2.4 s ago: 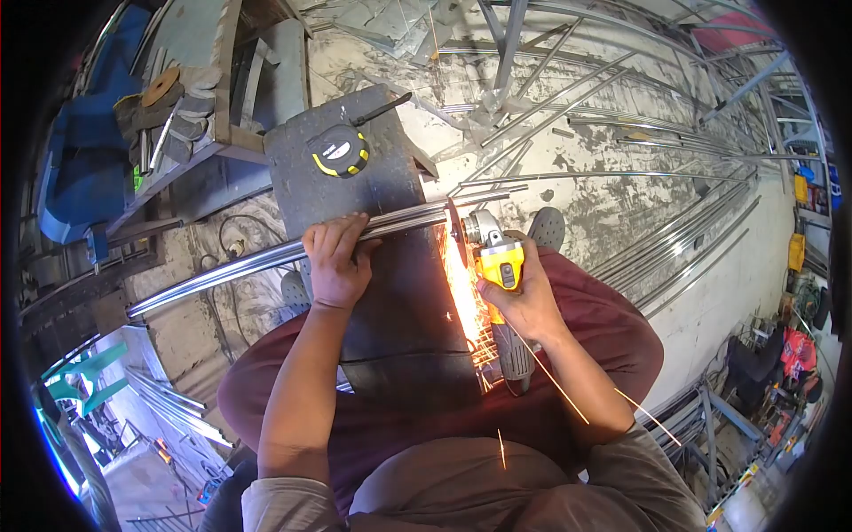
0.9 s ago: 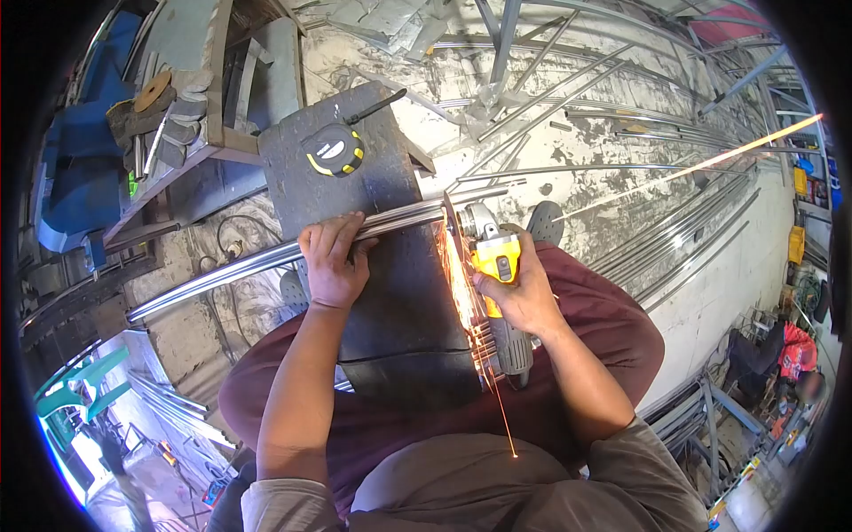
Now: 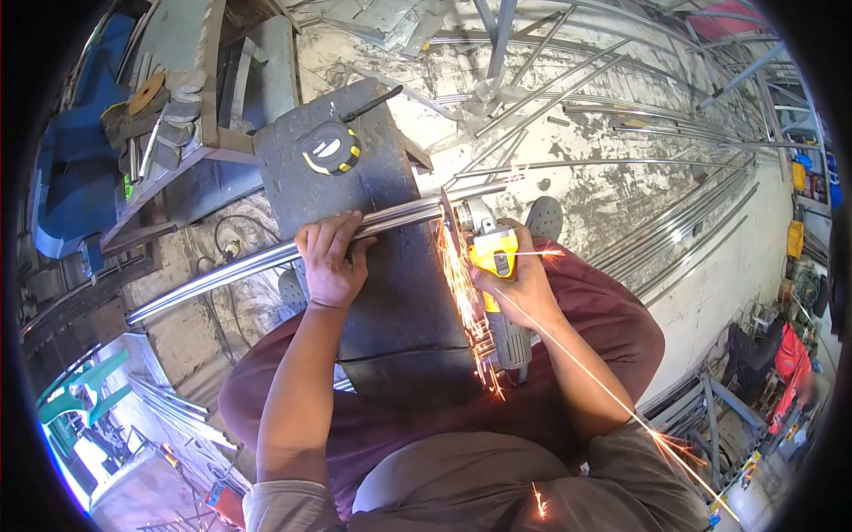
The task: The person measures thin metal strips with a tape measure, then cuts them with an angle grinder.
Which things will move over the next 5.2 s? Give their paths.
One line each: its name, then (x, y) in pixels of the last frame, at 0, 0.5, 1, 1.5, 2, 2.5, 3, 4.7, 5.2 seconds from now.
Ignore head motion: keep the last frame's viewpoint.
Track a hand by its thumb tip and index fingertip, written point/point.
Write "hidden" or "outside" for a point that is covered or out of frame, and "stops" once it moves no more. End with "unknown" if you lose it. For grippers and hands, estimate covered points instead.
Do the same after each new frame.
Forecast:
yellow angle grinder: (495, 270) (496, 269) (496, 268) (495, 267) (520, 257) (519, 267) (501, 269) (651, 255) (613, 243)
shiny steel tube: (304, 242) (303, 241) (302, 241) (291, 245) (286, 252) (282, 342) (257, 356) (248, 281) (380, 344)
shiny steel tube: (284, 258) (284, 257) (284, 257) (285, 258) (283, 257) (277, 275) (276, 291) (260, 285) (260, 285)
left hand: (367, 240)/(359, 214) (366, 238)/(358, 212) (367, 239)/(359, 213) (367, 239)/(360, 213) (362, 240)/(341, 214) (387, 284)/(344, 241) (383, 278)/(340, 240) (218, 255)/(200, 253) (429, 214)/(423, 185)
right hand: (475, 270)/(500, 225) (476, 269)/(498, 224) (475, 268)/(499, 220) (475, 267)/(498, 222) (502, 250)/(520, 211) (512, 275)/(534, 218) (493, 282)/(517, 218) (659, 234)/(673, 223) (607, 237)/(642, 202)

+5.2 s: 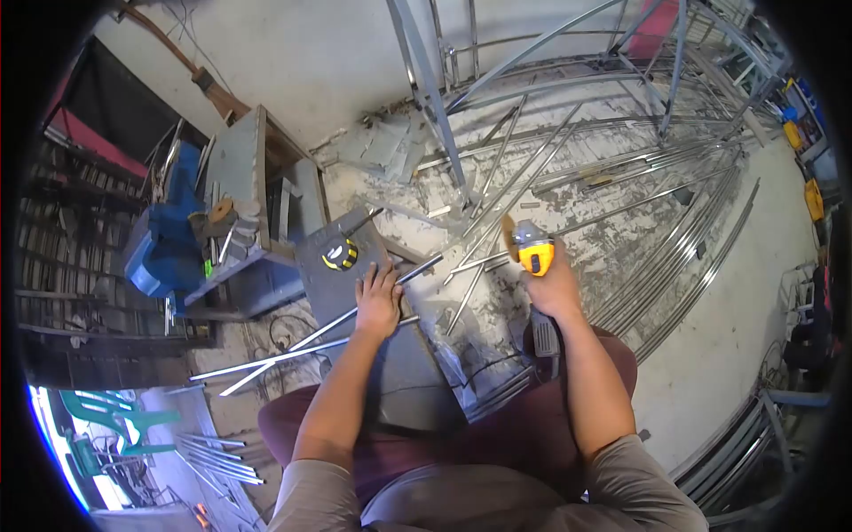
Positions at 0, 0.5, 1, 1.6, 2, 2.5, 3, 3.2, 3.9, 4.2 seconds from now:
yellow angle grinder: (538, 275) (495, 305) (492, 294) (522, 263) (513, 286) (524, 308) (516, 296) (510, 293) (541, 285) (549, 297)
shiny steel tube: (333, 323) (325, 329) (324, 312) (286, 362) (232, 417) (193, 400) stops
shiny steel tube: hidden hidden hidden (207, 445) (207, 445) (205, 446) (195, 446) (225, 463) (311, 435) (323, 379)
left hand: (401, 288)/(397, 270) (405, 303)/(400, 276) (398, 277)/(386, 258) (421, 345)/(405, 330) (273, 428)/(270, 414) (221, 424)/(213, 423) (214, 430)/(218, 427) (245, 451)/(242, 442) (296, 436)/(269, 415) (279, 420)/(262, 424)
right hand: (526, 271)/(557, 235) (486, 313)/(504, 267) (482, 291)/(496, 267) (525, 242)/(519, 243) (507, 259)/(506, 261) (503, 279)/(505, 280) (503, 279)/(505, 282) (499, 277)/(501, 279) (533, 273)/(533, 273) (545, 278)/(544, 277)

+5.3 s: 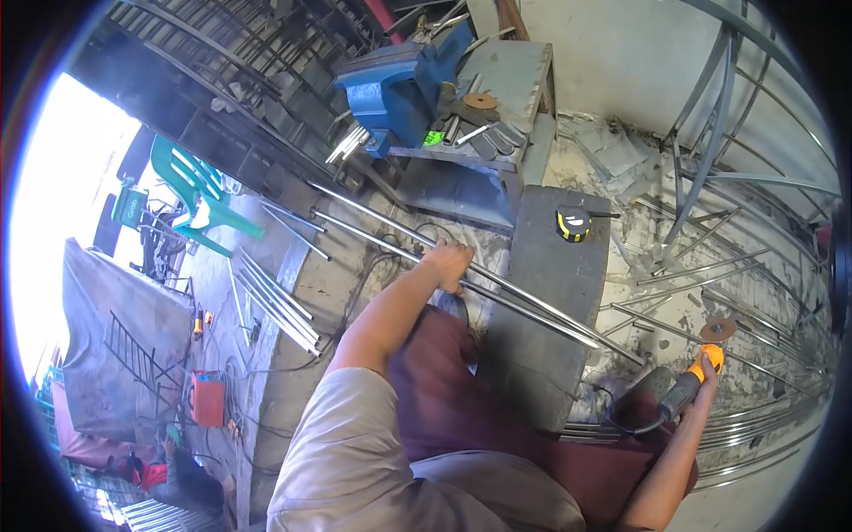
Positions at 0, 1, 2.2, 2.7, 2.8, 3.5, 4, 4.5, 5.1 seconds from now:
yellow angle grinder: (696, 374) (693, 357) (640, 357) (628, 348) stops
shiny steel tube: (459, 279) (457, 276) (482, 259) (486, 263) stops
shiny steel tube: (477, 267) (472, 267) (525, 250) (539, 249) stops
left hand: (459, 292)/(463, 258) (449, 279)/(457, 258) (572, 286)/(575, 264) stops
right hand: (706, 352)/(701, 354) (699, 337)/(693, 343) (659, 336)/(645, 335) (616, 342)/(640, 327) (614, 341)/(637, 326) (614, 339)/(638, 324) (615, 337)/(639, 321) stops

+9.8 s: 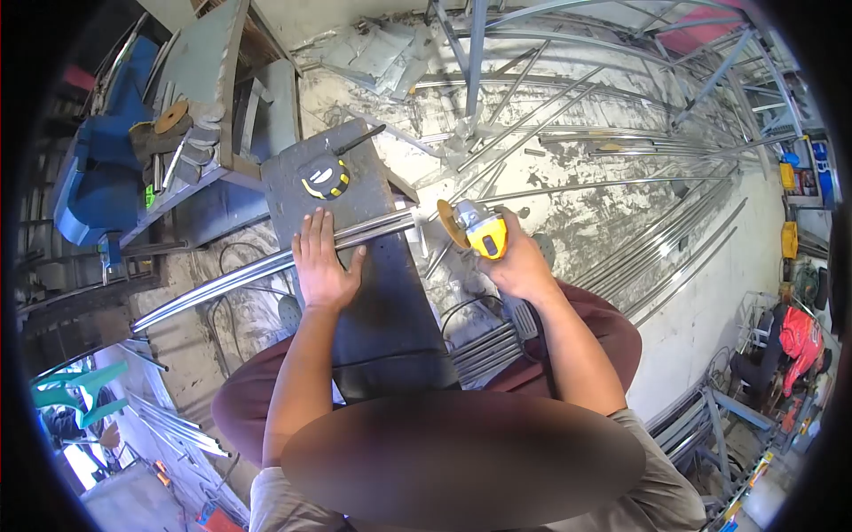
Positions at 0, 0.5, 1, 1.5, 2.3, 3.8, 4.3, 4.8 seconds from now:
yellow angle grinder: (494, 253) (485, 277) (463, 260) (508, 247) (522, 250) (515, 248) (510, 264) (522, 247)
shiny steel tube: (273, 269) (277, 290) (270, 283) stops
shiny steel tube: (273, 259) (273, 310) (254, 274) (272, 270) (260, 294) (154, 407) (135, 405) (135, 405)
shiny steel tube: hidden hidden hidden hidden hidden (163, 428) (165, 425) (187, 436)
left hand: (358, 251)/(325, 216) (370, 310)/(336, 279) (362, 245)/(315, 221) (363, 252)/(317, 228) (341, 264)/(333, 246) (185, 389)/(178, 383) (198, 405)/(206, 414) (232, 394)/(231, 387)
right hand: (483, 258)/(502, 211) (474, 285)/(492, 229) (454, 270)/(475, 212) (497, 251)/(524, 205) (532, 229)/(515, 216) (515, 223)/(503, 226) (509, 233)/(500, 236) (528, 232)/(517, 233)

